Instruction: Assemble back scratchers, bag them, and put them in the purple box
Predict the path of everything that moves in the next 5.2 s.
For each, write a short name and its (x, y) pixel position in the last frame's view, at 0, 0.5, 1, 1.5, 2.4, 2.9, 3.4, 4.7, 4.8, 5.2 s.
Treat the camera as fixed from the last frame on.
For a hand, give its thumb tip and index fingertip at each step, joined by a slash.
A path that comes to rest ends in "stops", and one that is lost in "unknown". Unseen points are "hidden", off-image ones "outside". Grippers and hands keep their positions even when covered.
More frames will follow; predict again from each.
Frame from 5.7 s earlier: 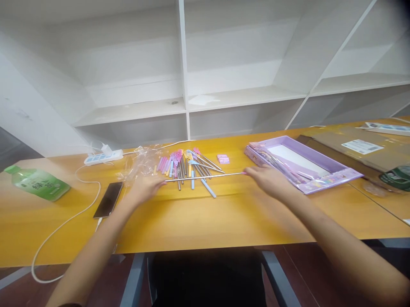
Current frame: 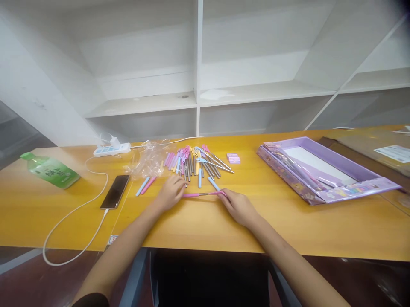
pink telescopic back scratcher: (204, 194) (200, 194) (204, 193) (238, 209) (215, 194) (206, 189) (205, 190) (210, 194) (210, 196) (211, 199)
clear plastic packaging bag: hidden (169, 163) (191, 127) (214, 176) (200, 170) (189, 168) stops
left hand: (184, 186)/(188, 185) (183, 171)/(185, 166) (187, 126)/(192, 124) (216, 203)/(220, 205) (204, 190)/(204, 180) (190, 174)/(191, 170) (192, 176)/(195, 172) (202, 186)/(198, 171) (201, 185)/(197, 170) (201, 189)/(197, 170)
right hand: (219, 194)/(215, 195) (219, 194)/(215, 197) (222, 192)/(219, 197) (232, 177)/(229, 185) (201, 172)/(207, 170) (200, 181)/(200, 180) (199, 188)/(201, 185) (205, 193)/(206, 185) (209, 199)/(209, 188) (222, 214)/(221, 206)

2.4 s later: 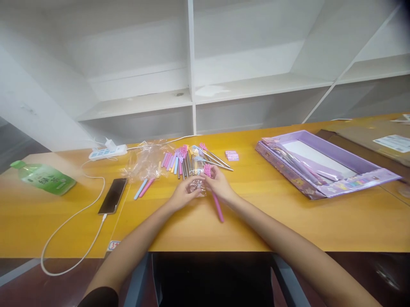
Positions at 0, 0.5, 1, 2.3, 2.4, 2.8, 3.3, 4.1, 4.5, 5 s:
pink telescopic back scratcher: (214, 194) (204, 190) (204, 191) (209, 194) (209, 196) (210, 199) (204, 195) (203, 194) (201, 182) (199, 179)
clear plastic packaging bag: (197, 171) (186, 169) (188, 170) (191, 171) (190, 171) (188, 170) (190, 170) (194, 178) (198, 177) (198, 176)
left hand: (203, 191)/(202, 180) (187, 175)/(188, 171) (190, 176)/(192, 173) (201, 187)/(196, 171) (199, 186)/(195, 170) (200, 189)/(195, 170) (202, 197)/(199, 173) (208, 206)/(212, 181) (214, 213)/(218, 188) (213, 210)/(214, 183)
right hand: (199, 173)/(205, 170) (197, 183)/(197, 181) (197, 190)/(199, 186) (203, 193)/(204, 186) (208, 200)/(208, 188) (221, 215)/(220, 206) (212, 210)/(211, 208) (216, 221)/(213, 216) (210, 203)/(210, 204) (209, 200)/(206, 199)

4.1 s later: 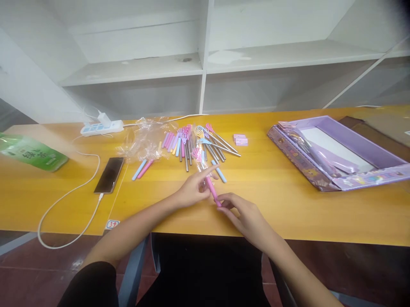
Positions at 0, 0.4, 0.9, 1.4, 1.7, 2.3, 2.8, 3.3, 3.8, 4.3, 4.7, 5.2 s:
pink telescopic back scratcher: (207, 178) (205, 166) (204, 162) (202, 156) (201, 156) (200, 153) (202, 156) (202, 156) (198, 157) (200, 158) (204, 158) (204, 186)
clear plastic packaging bag: (199, 160) (202, 160) (203, 159) (202, 156) (201, 155) (199, 152) (201, 154) (201, 155) (197, 155) (199, 154) (202, 153) (204, 183)
left hand: (211, 191)/(218, 165) (217, 198)/(223, 172) (217, 195)/(219, 167) (211, 182)/(215, 169) (208, 171)/(209, 168) (200, 163)/(205, 168) (209, 172)/(206, 173) (208, 172)/(196, 178) (209, 175)/(201, 165) (213, 181)/(203, 172) (210, 177)/(206, 170) (208, 178)/(206, 177)
right hand: (221, 207)/(216, 202) (214, 188)/(214, 189) (214, 185)/(210, 183) (217, 193)/(212, 192) (221, 191)/(215, 192) (210, 173)/(210, 175) (208, 169)/(209, 171) (207, 171)/(210, 173) (210, 171)/(213, 163) (207, 173)/(212, 175) (212, 172)/(212, 173) (212, 170)/(212, 164)

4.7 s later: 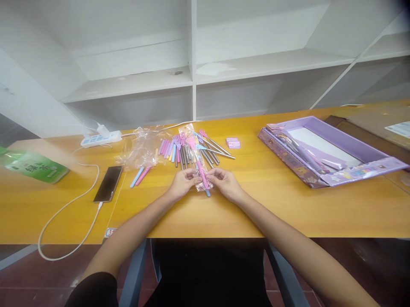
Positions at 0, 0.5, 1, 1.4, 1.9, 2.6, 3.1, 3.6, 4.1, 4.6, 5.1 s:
pink telescopic back scratcher: (198, 164) (200, 190) (206, 213) (206, 213) (206, 214) (207, 215) (207, 221) (203, 216) stops
clear plastic packaging bag: (196, 159) (199, 187) (205, 208) (206, 208) (206, 209) (206, 210) (206, 215) (202, 210) stops
small pink label card: (233, 142) (233, 142) (233, 142) (233, 142) (233, 142) (233, 142) (233, 142) (231, 140) (233, 142) (235, 143) (243, 136)
left hand: (205, 181)/(201, 175) (202, 183)/(201, 182) (196, 171)/(194, 169) (199, 176)/(199, 165) (197, 175)/(201, 169) (195, 170)/(194, 172) (189, 166)/(191, 170) (194, 171)/(194, 162) (197, 175)/(196, 163) stops
right hand: (205, 176)/(207, 177) (205, 175)/(206, 169) (201, 183)/(203, 177) (204, 178)/(205, 172) (204, 178)/(206, 171) (203, 180)/(205, 173) (202, 186)/(203, 177) (228, 147)/(228, 148) (233, 144)/(240, 140) (235, 143)/(240, 142) (242, 133)/(247, 143)

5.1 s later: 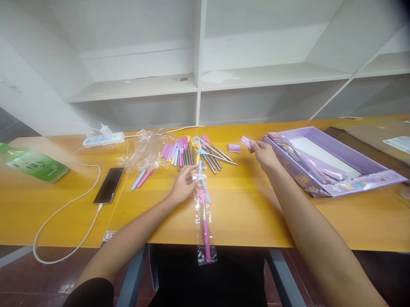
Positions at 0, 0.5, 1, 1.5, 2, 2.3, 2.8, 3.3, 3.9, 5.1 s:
pink telescopic back scratcher: (205, 224) (206, 225) (209, 225) (209, 225) (210, 226) (210, 227) (210, 226) (210, 224) (207, 220) (205, 216)
small pink label card: (247, 142) (213, 166) (210, 169) (207, 173) (207, 178) (207, 181) (205, 183) (209, 181) (203, 178) (204, 174)
left hand: (200, 179)/(200, 166) (202, 181)/(203, 167) (185, 170)/(203, 167) (183, 166)/(204, 167) (184, 167)/(206, 167) (185, 167)/(207, 167) (185, 166)/(205, 165) (202, 179)/(203, 163) (203, 179)/(205, 178) (199, 175)/(199, 176)
right hand: (246, 139)/(250, 150) (217, 166)/(215, 170) (216, 168)/(215, 167) (214, 172)/(212, 171) (213, 172)/(209, 172) (212, 175)/(207, 175) (212, 178)/(205, 178) (212, 171)/(212, 169) (209, 177)/(208, 179) (201, 188)/(199, 179)

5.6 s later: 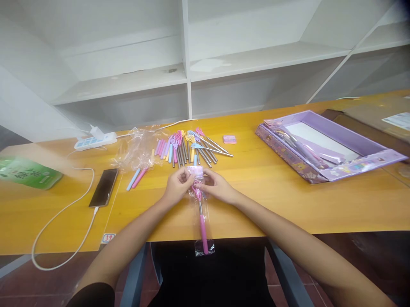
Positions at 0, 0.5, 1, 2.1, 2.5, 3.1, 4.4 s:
pink telescopic back scratcher: (202, 217) (203, 221) (204, 218) (336, 125) (315, 153) (304, 147) (304, 147)
clear plastic packaging bag: (201, 211) (202, 216) (203, 214) (332, 119) (313, 150) (302, 145) (302, 145)
small pink label card: (196, 172) (198, 175) (198, 174) (320, 87) hidden hidden hidden
blue telescopic back scratcher: (211, 150) (211, 150) (211, 150) (211, 150) (211, 150) (211, 150) (233, 152)
left hand: (196, 175)/(187, 181) (198, 175)/(183, 182) (196, 174)/(182, 180) (189, 170)/(192, 161) (191, 171)/(194, 164) (198, 178)/(201, 180) (188, 173)/(189, 172)
right hand: (195, 186)/(193, 175) (198, 175)/(204, 180) (201, 173)/(204, 181) (328, 112)/(327, 129) (299, 142)/(299, 141) unknown

